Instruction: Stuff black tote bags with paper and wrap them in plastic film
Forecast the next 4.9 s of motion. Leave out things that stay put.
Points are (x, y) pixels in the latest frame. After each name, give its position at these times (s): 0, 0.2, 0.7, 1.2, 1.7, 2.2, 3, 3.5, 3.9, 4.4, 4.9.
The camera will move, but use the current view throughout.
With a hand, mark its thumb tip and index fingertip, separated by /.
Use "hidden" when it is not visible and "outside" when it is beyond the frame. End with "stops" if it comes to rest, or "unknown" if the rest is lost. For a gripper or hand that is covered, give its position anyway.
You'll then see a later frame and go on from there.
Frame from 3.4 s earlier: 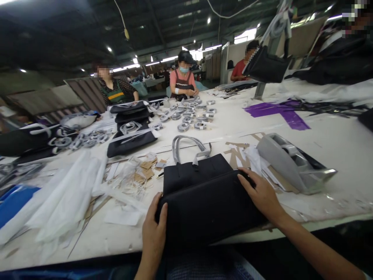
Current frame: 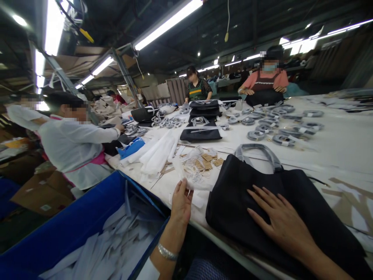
black tote bag with gold clasp: (279, 210) (279, 210) (279, 210) (279, 210) (279, 210) (279, 210) (279, 210) (279, 210) (279, 210) (279, 210) (263, 209)
translucent plastic film strip: (188, 179) (190, 185) (195, 181) (188, 178) (183, 171) (183, 169) (175, 180) (179, 177) (241, 201) (240, 199) (235, 195)
left hand: (187, 180)/(186, 179) (199, 185)/(194, 180) (192, 178)/(190, 179) (191, 185)/(189, 170) (187, 179)/(185, 167) (186, 169)/(189, 162) (169, 172)/(170, 169) (165, 165)/(172, 160) (284, 203)/(284, 193) (286, 211)/(286, 197) (275, 204)/(276, 193)
right hand: (250, 211)/(248, 191) (250, 212)/(248, 191) (250, 213)/(248, 191) (250, 214)/(248, 191) (250, 213)/(248, 191) (250, 214)/(248, 191) (250, 214)/(248, 191) (250, 212)/(242, 194) (257, 211)/(244, 195) outside/(362, 243) outside/(340, 223)

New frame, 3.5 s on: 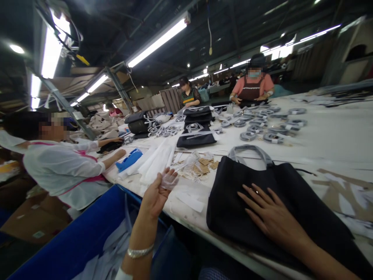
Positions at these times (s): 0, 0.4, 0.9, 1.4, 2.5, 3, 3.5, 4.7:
black tote bag with gold clasp: (271, 208) (271, 208) (271, 208) (264, 206) (259, 203) stops
translucent plastic film strip: (178, 184) (232, 198) (233, 197) (229, 195) stops
left hand: (163, 173)/(169, 168) (274, 197)/(274, 187) (280, 205)/(279, 192) (269, 200)/(270, 188) (265, 199)/(268, 188) stops
right hand: (249, 211)/(239, 193) (255, 209)/(241, 194) (369, 238)/(349, 226) (355, 212)/(328, 211) (352, 197)/(350, 198) unknown

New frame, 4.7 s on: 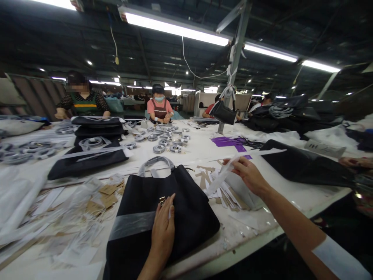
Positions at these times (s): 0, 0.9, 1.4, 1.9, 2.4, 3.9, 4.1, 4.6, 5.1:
translucent plastic film strip: (136, 223) (136, 225) (149, 213) (159, 215) (171, 210) (168, 213) (168, 211) (164, 210) (164, 211)
left hand: (172, 207)/(174, 195) (172, 207)/(175, 195) (147, 212)/(144, 197) (144, 240)/(141, 209) (173, 207)/(175, 186) (160, 228)/(157, 198) (137, 238)/(146, 217) stops
right hand: (232, 160)/(230, 160) (228, 146)/(226, 145) (154, 197)/(152, 200) (153, 216)/(147, 212) (155, 212)/(149, 214) (143, 251)/(136, 218) (144, 254)/(136, 222) (164, 226)/(152, 222) (192, 198)/(189, 195)

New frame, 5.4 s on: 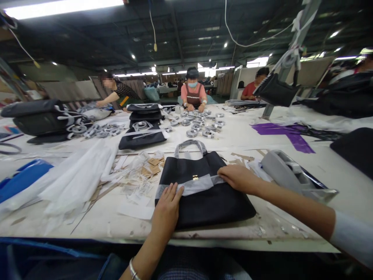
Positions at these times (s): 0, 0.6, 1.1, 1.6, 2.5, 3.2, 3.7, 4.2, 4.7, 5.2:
translucent plastic film strip: (196, 186) (195, 186) (195, 185) (200, 173) (200, 186) (200, 188) (201, 187) (201, 187) (195, 189) (195, 189)
left hand: (174, 198)/(183, 187) (176, 197)/(182, 183) (177, 197)/(181, 183) (158, 190)/(161, 186) (185, 194)/(190, 185) (189, 195)/(195, 190) (198, 196)/(204, 186) (204, 198)/(208, 188) stops
right hand: (221, 176)/(219, 178) (208, 182)/(208, 184) (235, 142)/(238, 139) (207, 181)/(206, 181) (178, 218)/(174, 194) (213, 197)/(202, 192) (209, 205)/(202, 191) (211, 187)/(210, 174) (277, 177)/(272, 168) (302, 170)/(302, 174)

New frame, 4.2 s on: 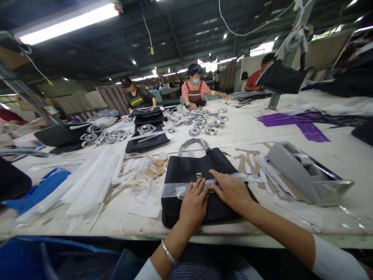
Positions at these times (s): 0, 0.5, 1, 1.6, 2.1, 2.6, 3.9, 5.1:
right hand: (214, 184)/(212, 171) (282, 171)/(276, 162) (311, 162)/(312, 166) outside/(370, 179) (361, 199)/(350, 201) (338, 211)/(335, 211) (221, 185)/(228, 187) (242, 187)/(239, 174)

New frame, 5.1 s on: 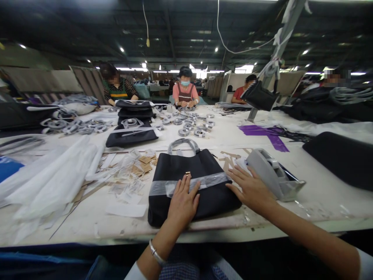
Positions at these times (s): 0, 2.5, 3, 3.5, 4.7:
white foam sheet: hidden outside (136, 181) (220, 145) (219, 148)
white foam sheet: hidden hidden (117, 189) (136, 168) (163, 140)
left hand: (198, 194)/(201, 181) outside (150, 201)/(148, 189) (136, 168)/(128, 161) (210, 149)/(209, 148)

